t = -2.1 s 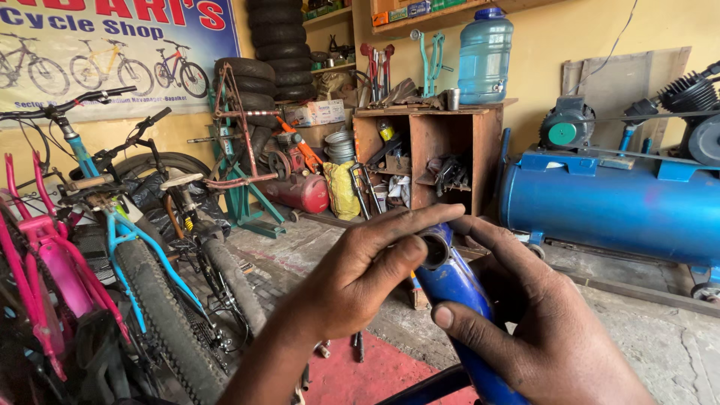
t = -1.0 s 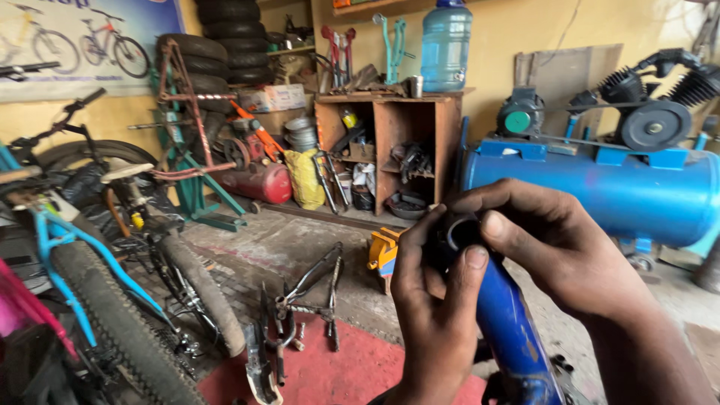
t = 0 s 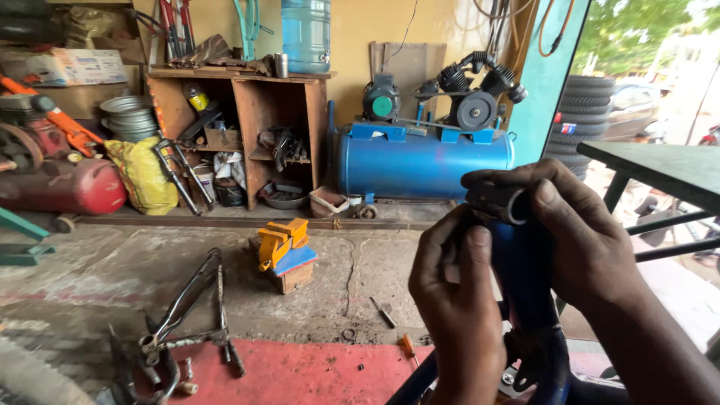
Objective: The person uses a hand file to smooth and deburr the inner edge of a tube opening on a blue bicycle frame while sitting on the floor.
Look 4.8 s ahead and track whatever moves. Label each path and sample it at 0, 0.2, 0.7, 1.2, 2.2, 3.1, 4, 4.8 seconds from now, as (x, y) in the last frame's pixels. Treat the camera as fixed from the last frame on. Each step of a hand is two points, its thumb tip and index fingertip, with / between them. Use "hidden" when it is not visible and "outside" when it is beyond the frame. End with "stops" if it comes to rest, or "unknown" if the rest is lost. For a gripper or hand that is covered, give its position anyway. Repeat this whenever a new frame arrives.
blue bicycle frame: (533, 326) (540, 329) (538, 330) (522, 346) (494, 307) (486, 297) (480, 289) (529, 320)
short metal tube sleeve: (501, 202) (512, 201) (499, 196) (475, 211) (436, 213) (449, 230) (439, 225) (466, 213)
left hand: (480, 229)/(475, 205) (498, 234)/(484, 202) (479, 226)/(476, 205) (476, 201)/(463, 178) (439, 210)/(427, 186) (478, 267)/(444, 199) (443, 242)/(424, 193) (493, 241)/(450, 185)
right hand: (545, 186)/(502, 182) (561, 187)/(517, 178) (543, 184)/(503, 180) (507, 193)/(468, 176) (451, 300)/(444, 177) (442, 315)/(426, 192) (441, 312)/(419, 195) (492, 282)/(462, 190)

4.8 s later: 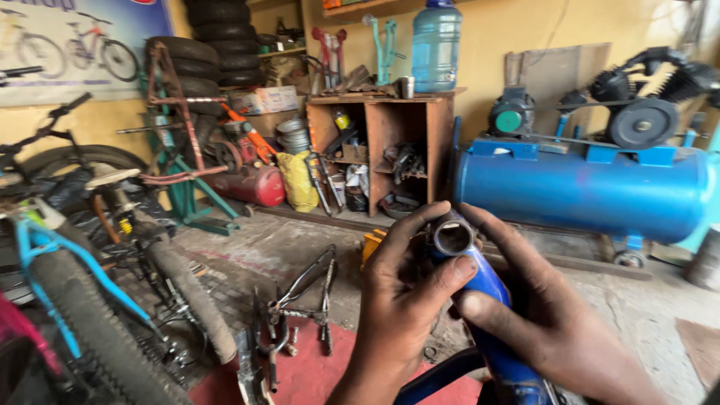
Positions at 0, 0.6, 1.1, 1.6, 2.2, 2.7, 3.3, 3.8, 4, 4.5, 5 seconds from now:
blue bicycle frame: (501, 349) (540, 398) outside outside outside (534, 392) (532, 385) (515, 373) (498, 360) (483, 389) (491, 401)
short metal tube sleeve: (452, 235) (515, 250) (533, 255) (528, 246) (525, 243) (507, 241) (499, 235) (532, 215) (552, 222) (495, 221) (442, 241)
left hand: (467, 264)/(448, 209) (528, 286)/(516, 260) (562, 289)/(539, 268) (555, 279)/(538, 248) (548, 271)/(533, 245) (530, 266)/(521, 239) (516, 274)/(510, 251) (518, 245)/(508, 247) (507, 240)/(492, 250) (509, 310)/(485, 290) (462, 289)/(451, 250)
right hand: (472, 304)/(471, 216) (534, 252)/(503, 232) (553, 261)/(525, 231) (548, 255)/(520, 226) (549, 235)/(518, 224) (539, 241)/(508, 220) (521, 235)/(499, 210) (561, 202)/(539, 184) (583, 210)/(555, 189) (538, 214)/(504, 192) (467, 238)/(443, 214)

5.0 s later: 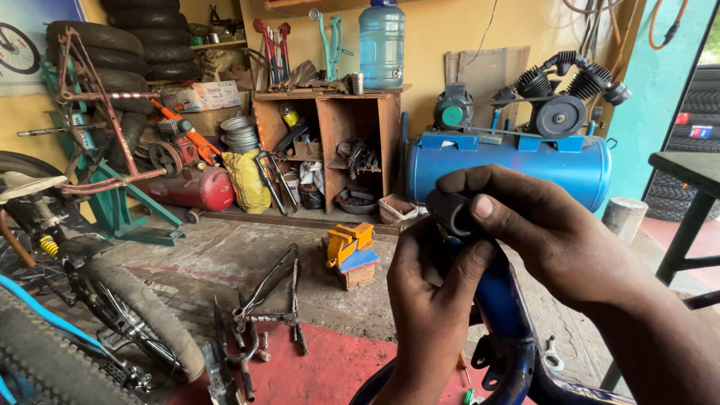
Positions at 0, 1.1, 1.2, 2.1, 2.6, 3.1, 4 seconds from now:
blue bicycle frame: (513, 337) (442, 273) (414, 309) (459, 160) outside outside hidden
left hand: (482, 248)/(460, 220) (410, 180)/(384, 165) (412, 186)/(389, 172) (437, 54)/(429, 60) outside outside outside
right hand: (478, 206)/(449, 190) (583, 276)/(577, 280) (578, 311)/(573, 320) (525, 182)/(523, 185) outside outside outside

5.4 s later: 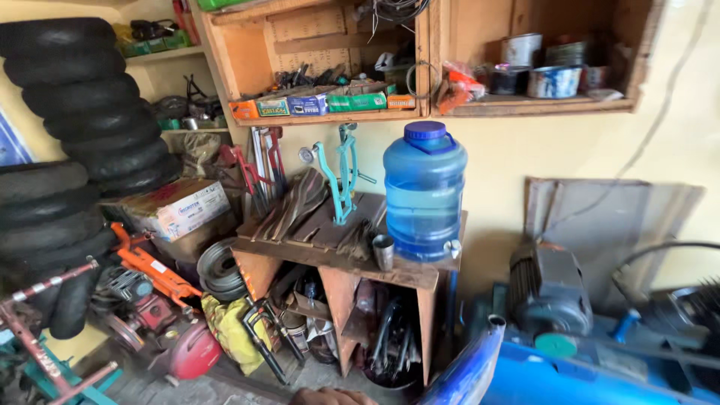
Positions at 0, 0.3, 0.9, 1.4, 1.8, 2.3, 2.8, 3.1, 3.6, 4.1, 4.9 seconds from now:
blue bicycle frame: (467, 373) outside hidden outside outside outside outside outside outside outside outside

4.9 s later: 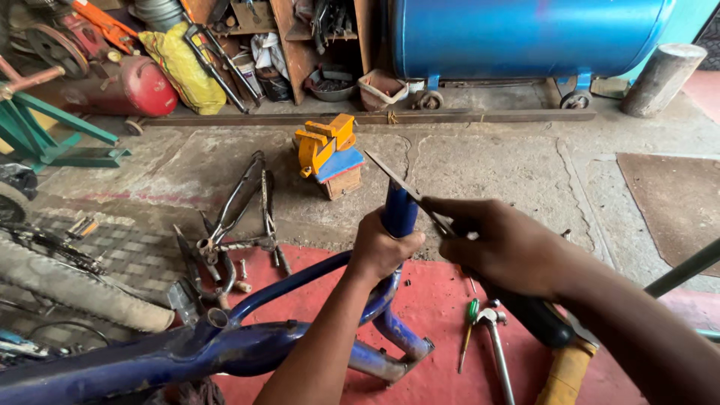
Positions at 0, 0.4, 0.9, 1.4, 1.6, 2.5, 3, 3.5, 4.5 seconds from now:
hand file with black and yellow handle: (447, 228) (446, 222) (447, 229) (434, 218) (455, 227) (429, 225) (457, 249) (433, 240) (451, 239)
right hand: (441, 243)/(416, 192) (451, 246)/(410, 198) (453, 244)/(412, 198) (439, 245)/(400, 199) (451, 249)/(414, 199) (426, 229)/(410, 199) (442, 240)/(422, 206) (425, 241)/(410, 204) (462, 268)/(436, 218)

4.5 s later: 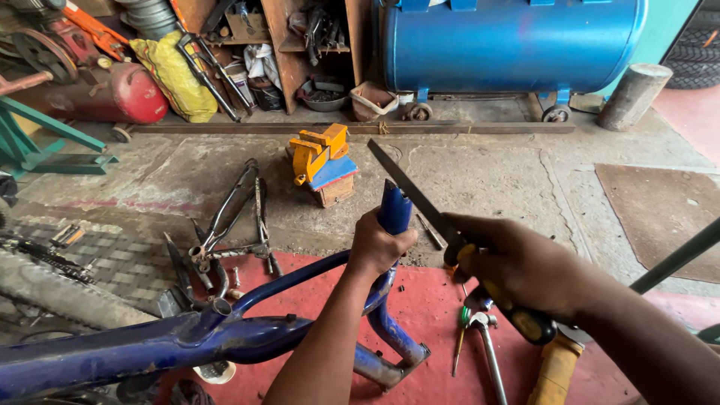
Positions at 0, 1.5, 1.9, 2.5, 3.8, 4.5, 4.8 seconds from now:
hand file with black and yellow handle: (450, 236) (436, 231) (435, 232) (445, 235) (405, 194) stops
left hand: (412, 231)/(403, 233) (414, 228)/(404, 230) (411, 228)/(404, 231) (409, 226)/(402, 229) (408, 219)/(405, 219) (401, 215)/(396, 215) (406, 214)/(398, 215)
right hand: (462, 263)/(435, 218) (431, 249)/(416, 204) (428, 245)/(409, 204) (432, 243)/(407, 204) (409, 232)/(401, 196) (399, 219)/(391, 187) (397, 227)/(394, 193)

